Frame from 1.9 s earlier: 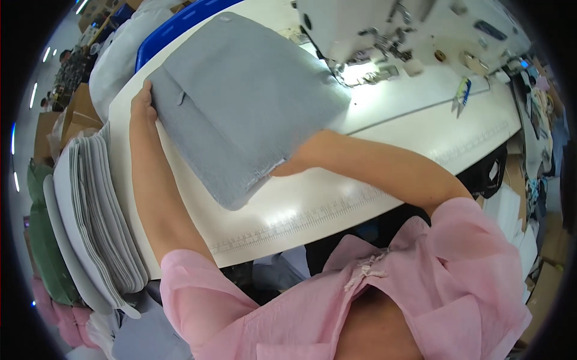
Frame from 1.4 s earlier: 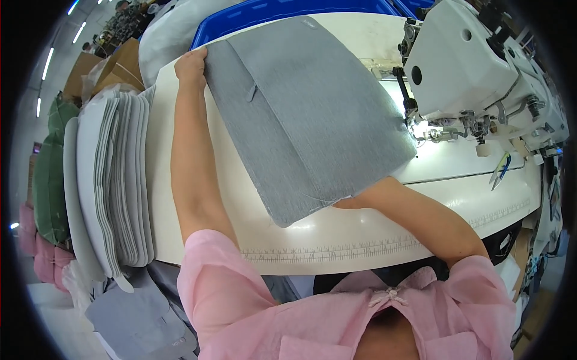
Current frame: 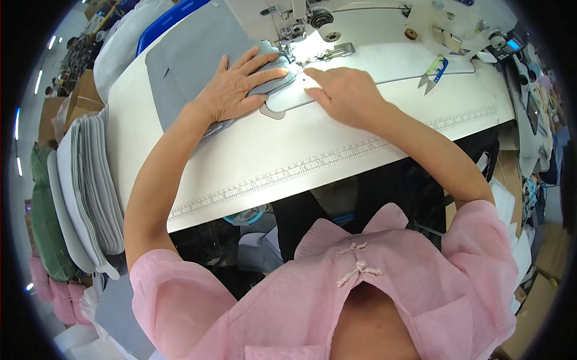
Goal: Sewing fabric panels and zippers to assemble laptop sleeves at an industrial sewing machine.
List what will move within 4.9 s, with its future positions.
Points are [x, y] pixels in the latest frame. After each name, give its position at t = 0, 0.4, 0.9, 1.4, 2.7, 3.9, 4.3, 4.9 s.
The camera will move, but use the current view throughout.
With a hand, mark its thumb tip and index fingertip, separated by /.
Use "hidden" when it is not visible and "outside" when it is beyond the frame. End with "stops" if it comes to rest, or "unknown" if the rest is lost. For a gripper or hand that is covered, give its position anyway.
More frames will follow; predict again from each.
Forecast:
grey padded laptop sleeve panel: [206, 67] [206, 77] [205, 79] [208, 78] [200, 98] [237, 141] [253, 135] [252, 143]
left hand: [257, 95]/[283, 74] [269, 79]/[279, 69] [267, 78]/[278, 68] [277, 85]/[286, 72] [275, 83]/[284, 70] [287, 104]/[285, 78] [273, 100]/[262, 68] [263, 95]/[259, 68]
right hand: [307, 94]/[308, 76] [300, 99]/[295, 86] [289, 103]/[300, 86] [303, 90]/[307, 70] [309, 77]/[309, 76] [317, 129]/[316, 102] [306, 143]/[305, 115] [307, 145]/[295, 127]

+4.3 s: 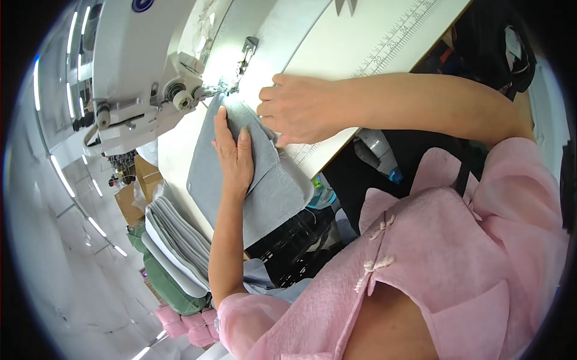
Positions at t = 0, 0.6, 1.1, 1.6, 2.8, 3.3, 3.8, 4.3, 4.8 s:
grey padded laptop sleeve panel: [245, 166] [246, 174] [244, 174] [244, 175] [243, 164] [238, 169] [234, 166] [229, 161] [229, 162]
left hand: [244, 128]/[222, 108] [233, 132]/[219, 112] [234, 131]/[219, 111] [270, 126]/[248, 103] [249, 117]/[242, 101] [272, 138]/[266, 121] [265, 117]/[258, 106] [259, 114]/[256, 104] [259, 113]/[256, 105]
right hand: [290, 146]/[277, 120] [288, 150]/[272, 138] [271, 123]/[262, 111] [278, 106]/[262, 96] [302, 156]/[276, 120] [306, 143]/[281, 114] [294, 104]/[273, 93] [295, 104]/[272, 90] [290, 100]/[271, 88]

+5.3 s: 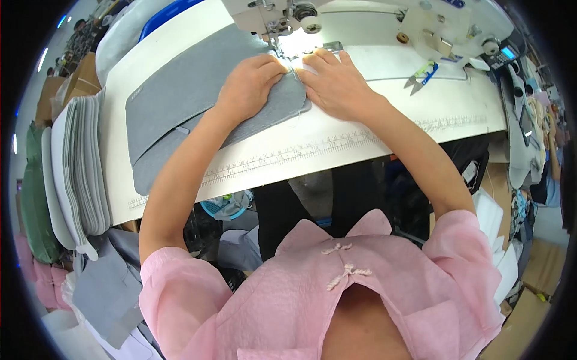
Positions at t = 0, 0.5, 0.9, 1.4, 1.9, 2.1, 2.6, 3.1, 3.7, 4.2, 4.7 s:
grey padded laptop sleeve panel: [207, 101] [211, 102] [212, 98] [204, 89] [205, 87] [202, 88] [204, 91] [203, 91] [199, 89] [192, 74] [188, 79]
left hand: [279, 75]/[281, 71] [273, 75]/[279, 68] [281, 81]/[280, 69] [275, 71]/[275, 62] [283, 95]/[281, 75] [277, 101]/[284, 81] [272, 99]/[286, 82] [272, 101]/[290, 85] [273, 102]/[289, 88] [267, 80]/[278, 68] [268, 70]/[275, 64]
right hand: [309, 85]/[302, 70] [311, 76]/[300, 69] [310, 73]/[303, 66] [311, 71]/[300, 63] [318, 85]/[301, 76] [311, 82]/[301, 72] [312, 78]/[298, 66] [319, 76]/[296, 66] [324, 86]/[296, 80] [305, 70]/[290, 65] [311, 66]/[297, 62]

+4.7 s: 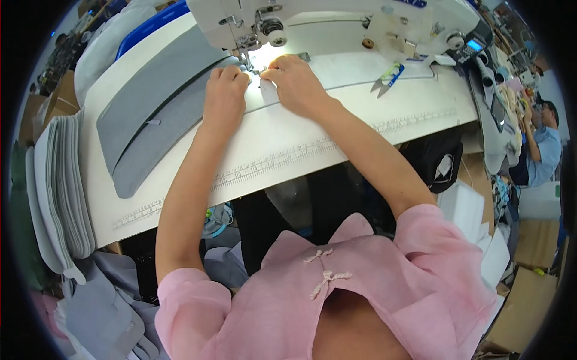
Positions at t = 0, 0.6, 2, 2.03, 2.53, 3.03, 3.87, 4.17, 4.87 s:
grey padded laptop sleeve panel: [162, 99] [163, 116] [222, 175] [224, 173] [209, 125] [201, 129] [84, 127] [72, 136] hidden
left hand: [238, 86]/[244, 80] [241, 85]/[241, 84] [243, 89]/[239, 78] [240, 85]/[238, 75] [224, 54]/[214, 52] [250, 184]/[248, 148] [56, 217]/[57, 201] [57, 187]/[62, 189] [81, 281]/[79, 278]
right hand: [278, 80]/[265, 77] [278, 78]/[265, 77] [279, 85]/[258, 83] [279, 85]/[257, 83] [279, 84]/[262, 83] [283, 80]/[274, 77] [285, 82]/[279, 80] [294, 76]/[288, 73] [308, 61]/[298, 56]

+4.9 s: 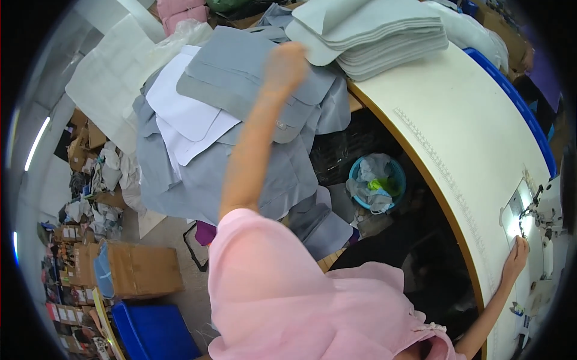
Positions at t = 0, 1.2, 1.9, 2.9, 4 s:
grey zippered MOCA fabric panel: [245, 83] [262, 77] [330, 135] [485, 195] [467, 199]
left hand: [310, 55]/[309, 51] [271, 70]/[277, 66] [347, 35]/[328, 25] [508, 141]/[490, 123] [501, 204]/[494, 199]
right hand: [517, 246]/[519, 237] [519, 247]/[521, 239] [519, 249]/[521, 241] [480, 239]/[481, 222] [502, 231]/[501, 216]

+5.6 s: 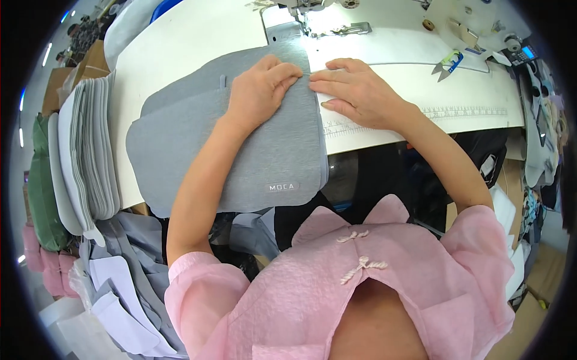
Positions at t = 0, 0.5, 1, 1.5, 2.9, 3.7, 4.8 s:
grey zippered MOCA fabric panel: [230, 135] [232, 125] [234, 104] [238, 99] [248, 153] [256, 147] [258, 148]
left hand: [294, 79]/[294, 73] [299, 72]/[297, 63] [301, 45]/[296, 40] [299, 40]/[298, 35] [211, 46]/[211, 44] [204, 61]/[206, 61] [214, 67]/[213, 70]
right hand: [327, 103]/[316, 85] [324, 92]/[315, 70] [324, 58]/[317, 46] [327, 57]/[318, 44] [253, 106]/[247, 96] [228, 87]/[240, 82] [246, 91]/[230, 73]

